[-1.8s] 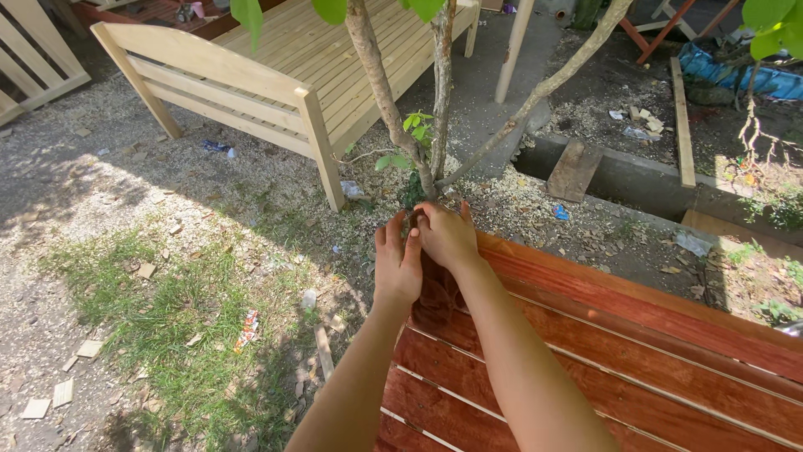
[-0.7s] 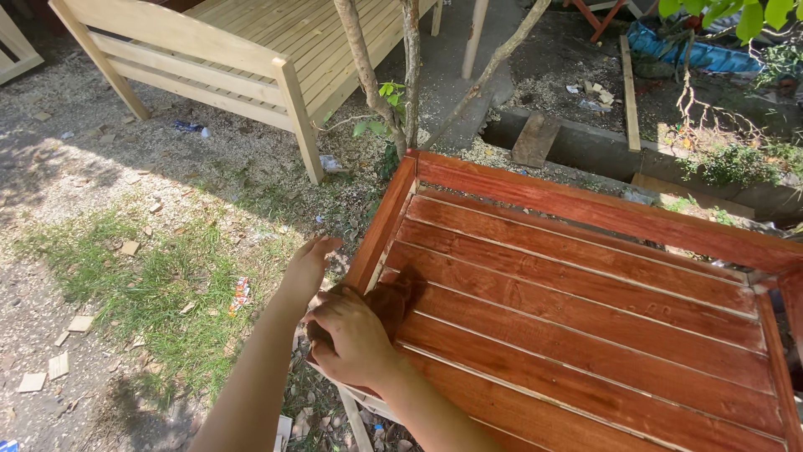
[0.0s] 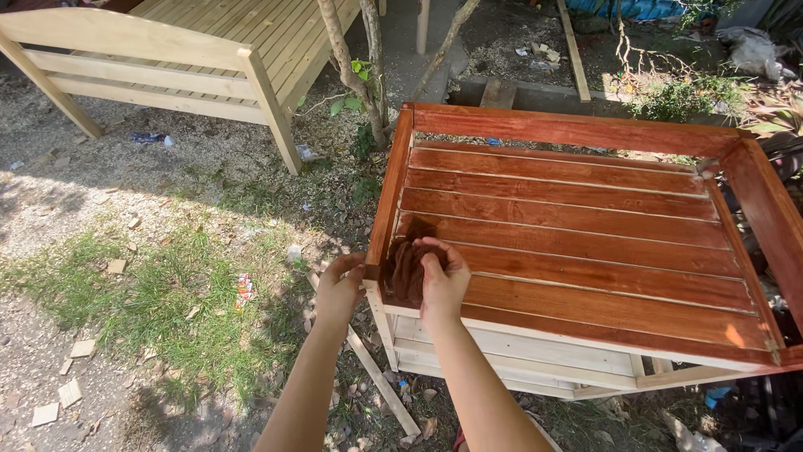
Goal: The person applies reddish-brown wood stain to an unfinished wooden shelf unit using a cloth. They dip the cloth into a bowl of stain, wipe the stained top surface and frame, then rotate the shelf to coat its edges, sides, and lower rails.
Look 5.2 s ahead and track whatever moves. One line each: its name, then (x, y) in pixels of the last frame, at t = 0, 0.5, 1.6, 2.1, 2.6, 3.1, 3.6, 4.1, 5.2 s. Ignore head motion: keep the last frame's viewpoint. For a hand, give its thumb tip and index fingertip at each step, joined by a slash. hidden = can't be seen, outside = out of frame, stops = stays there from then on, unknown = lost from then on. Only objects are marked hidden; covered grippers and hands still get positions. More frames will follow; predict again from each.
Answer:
brown staining cloth: (408, 264) (401, 264) (333, 302) (376, 295) (381, 312) (381, 314) (386, 306) (388, 323) (383, 313)
left hand: (360, 268)/(363, 258) (364, 267)/(366, 257) (293, 303)/(282, 283) (371, 300)/(352, 270) (383, 313)/(359, 293) (388, 311)/(359, 294) (393, 305)/(367, 286) (408, 329)/(375, 305) (395, 306)/(376, 284)
right hand: (423, 253)/(421, 237) (385, 285)/(392, 269) (387, 279)/(387, 269) (376, 253)/(394, 247) (374, 261)/(395, 265) (380, 268)/(386, 262) (383, 266)/(390, 261) stops

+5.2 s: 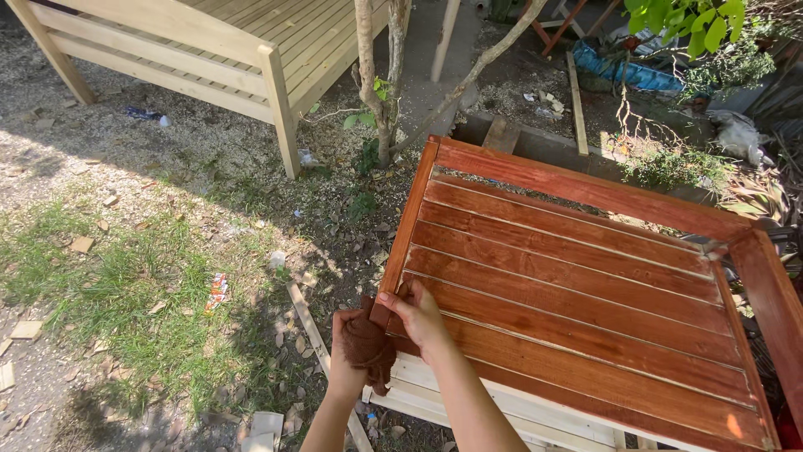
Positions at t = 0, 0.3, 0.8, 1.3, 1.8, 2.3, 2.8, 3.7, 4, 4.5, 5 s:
brown staining cloth: (369, 344) (361, 343) (362, 264) (435, 285) (460, 238) (456, 184) (452, 210) (440, 235) (451, 186) (437, 258) (436, 252)
left hand: (383, 338)/(366, 312) (368, 324)/(357, 289) (362, 260)/(340, 243) (419, 293)/(418, 279) (447, 232)/(444, 214) (443, 182)/(440, 161) (465, 214)/(449, 194) (448, 228)/(439, 221) (457, 188)/(441, 181) (442, 263)/(436, 248) (443, 251)/(435, 233)
right hand: (383, 293)/(388, 284) (389, 295)/(399, 290) (425, 262)/(423, 266) (476, 235)/(477, 232) (485, 243)/(483, 240) (465, 230)/(476, 228) (465, 232)/(470, 234) (469, 230)/(476, 229) (470, 228)/(478, 226) (490, 216)/(490, 215) (487, 286)/(476, 283)

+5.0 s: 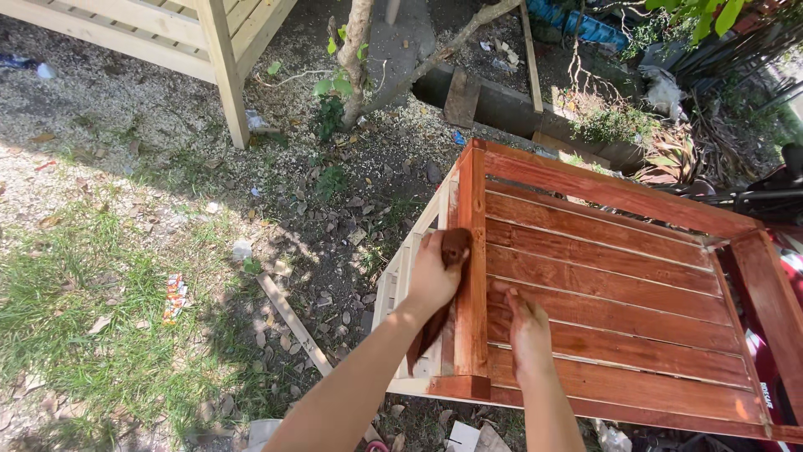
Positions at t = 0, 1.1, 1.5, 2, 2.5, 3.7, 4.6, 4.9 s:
brown staining cloth: (452, 254) (450, 334) (448, 321) (454, 362) (467, 259) (450, 262) (452, 171) (439, 207)
left hand: (460, 253)/(449, 232) (438, 342)/(447, 310) (434, 324)/(444, 289) (444, 375)/(459, 340) (459, 278)/(469, 241) (441, 277)/(449, 242) (447, 181)/(450, 153) (436, 212)/(438, 188)
right hand: (511, 289)/(495, 283) (493, 319)/(482, 306) (487, 305)/(478, 291) (500, 295)/(490, 283) (504, 284)/(496, 271) (497, 244)/(491, 240) (475, 230)/(486, 223) (481, 234)/(488, 228)

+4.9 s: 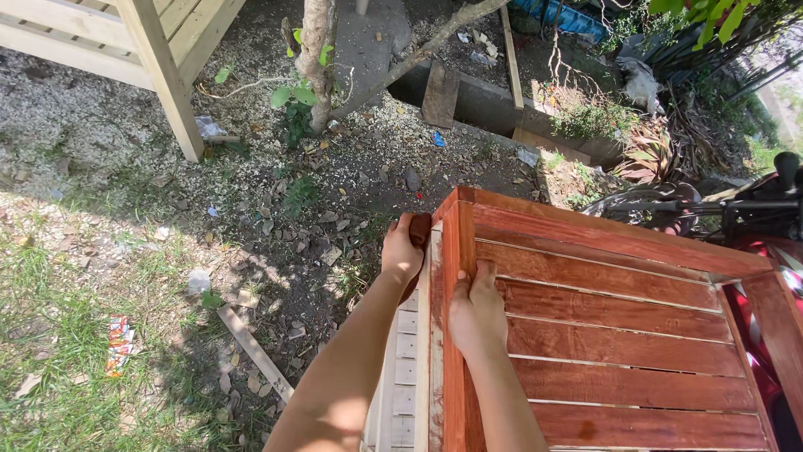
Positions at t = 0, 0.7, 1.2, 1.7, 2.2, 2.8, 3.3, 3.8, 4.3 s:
brown staining cloth: (419, 234) (420, 243) (436, 210) (413, 300) (419, 282) (422, 261) (420, 367) (412, 444) (459, 413)
left hand: (415, 239)/(417, 212) (416, 253)/(418, 226) (430, 218)/(437, 191) (409, 302)/(414, 277) (415, 289)/(421, 264) (415, 272)/(419, 245) (414, 377)/(425, 348) (432, 435)/(431, 404) (451, 363)/(466, 374)
right hand: (467, 276)/(474, 264) (470, 279)/(474, 274) (467, 270)/(480, 256) (472, 271)/(475, 267) (469, 267)/(480, 261) (511, 321)/(511, 297) (524, 376)/(519, 359) outside/(449, 450) (433, 402)/(507, 408)

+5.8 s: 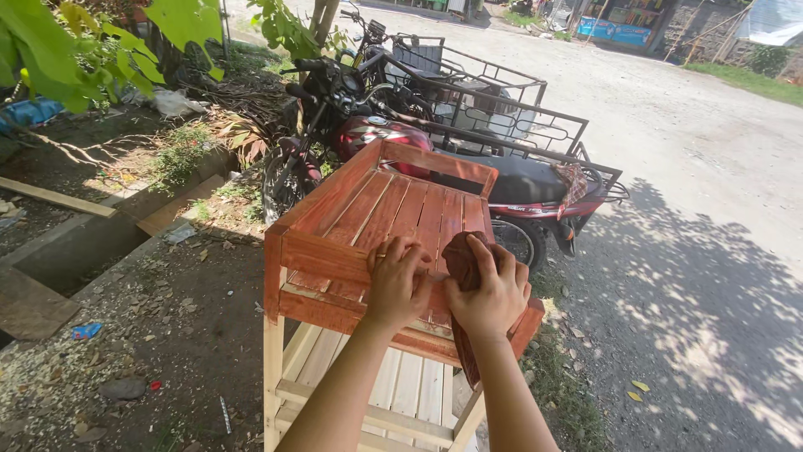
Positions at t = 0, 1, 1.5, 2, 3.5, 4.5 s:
brown staining cloth: (467, 270) (495, 162) (480, 210) (480, 245) (530, 229) (521, 221)
left hand: (428, 275)/(426, 260) (423, 244)/(430, 217) (425, 208)/(439, 181) (432, 199)/(439, 177) (352, 193)/(347, 175) (346, 205)/(359, 213)
right hand: (454, 278)/(470, 238) (486, 167)/(503, 129) (476, 207)/(496, 181) (476, 241)/(494, 216) (532, 221)/(549, 215) (512, 220)/(533, 221)

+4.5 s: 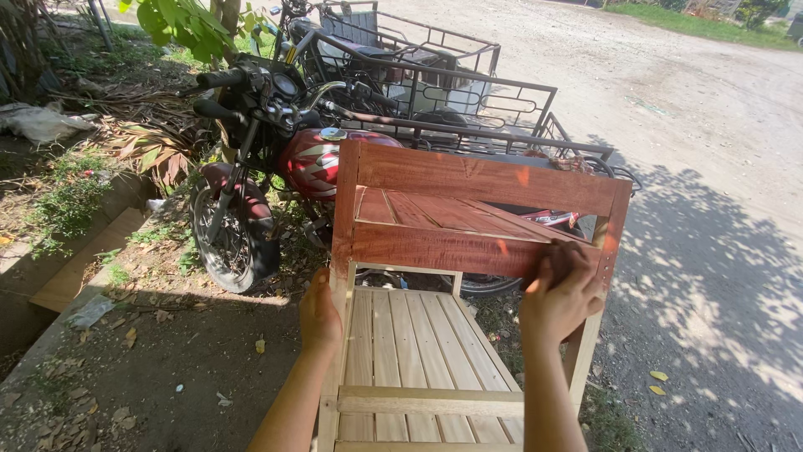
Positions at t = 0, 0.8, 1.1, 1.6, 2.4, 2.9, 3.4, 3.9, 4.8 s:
brown staining cloth: (558, 264) (361, 269) (363, 231) (344, 329) (490, 276) (549, 300) (567, 308) (559, 209) (548, 220)
left hand: (321, 278)/(338, 279) (328, 281)/(351, 281) (325, 279)/(341, 276) (299, 305)/(312, 300) (456, 282)/(464, 257) (526, 293)/(519, 247) (507, 288)/(504, 239) (503, 286)/(496, 243) (494, 280)/(486, 240)
right hand: (546, 264)/(574, 262) (352, 278)/(348, 249) (354, 222)/(348, 198) (338, 344)/(329, 319) (484, 264)/(493, 239) (565, 257)/(586, 243) (583, 273)/(607, 264) (570, 167)/(587, 153) (561, 178)/(574, 161)

